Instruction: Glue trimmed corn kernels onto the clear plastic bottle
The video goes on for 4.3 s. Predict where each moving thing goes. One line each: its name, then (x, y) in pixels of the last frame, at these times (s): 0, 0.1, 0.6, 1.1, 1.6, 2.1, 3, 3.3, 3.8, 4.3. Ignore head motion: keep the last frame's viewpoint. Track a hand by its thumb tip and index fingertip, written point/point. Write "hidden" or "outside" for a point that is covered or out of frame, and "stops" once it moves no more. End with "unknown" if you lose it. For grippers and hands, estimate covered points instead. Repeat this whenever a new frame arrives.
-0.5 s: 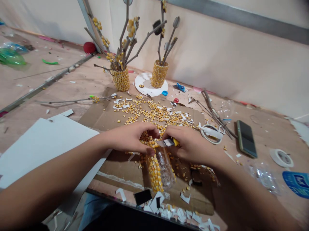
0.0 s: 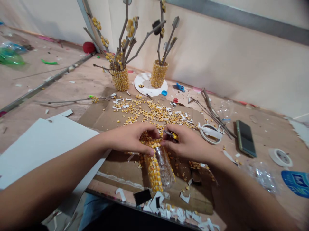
yellow utility knife: (173, 135) (173, 134) (194, 119) (200, 118) (194, 112) (194, 118) (191, 123) (180, 132) (170, 145) (173, 136)
left hand: (155, 155)/(158, 140) (155, 155)/(158, 141) (154, 154)/(159, 139) (156, 137)/(159, 128) (133, 111)/(135, 114) (126, 121)/(130, 123) (137, 123)/(136, 126) (146, 123)/(147, 127) (159, 130)/(156, 135) (162, 131)/(158, 133)
right hand: (163, 143)/(164, 141) (162, 142)/(166, 140) (188, 122)/(187, 124) (198, 122)/(197, 124) (190, 113)/(191, 117) (185, 119)/(186, 122) (185, 126)/(182, 123) (175, 130)/(167, 125) (167, 135)/(155, 131) (165, 132)/(163, 130)

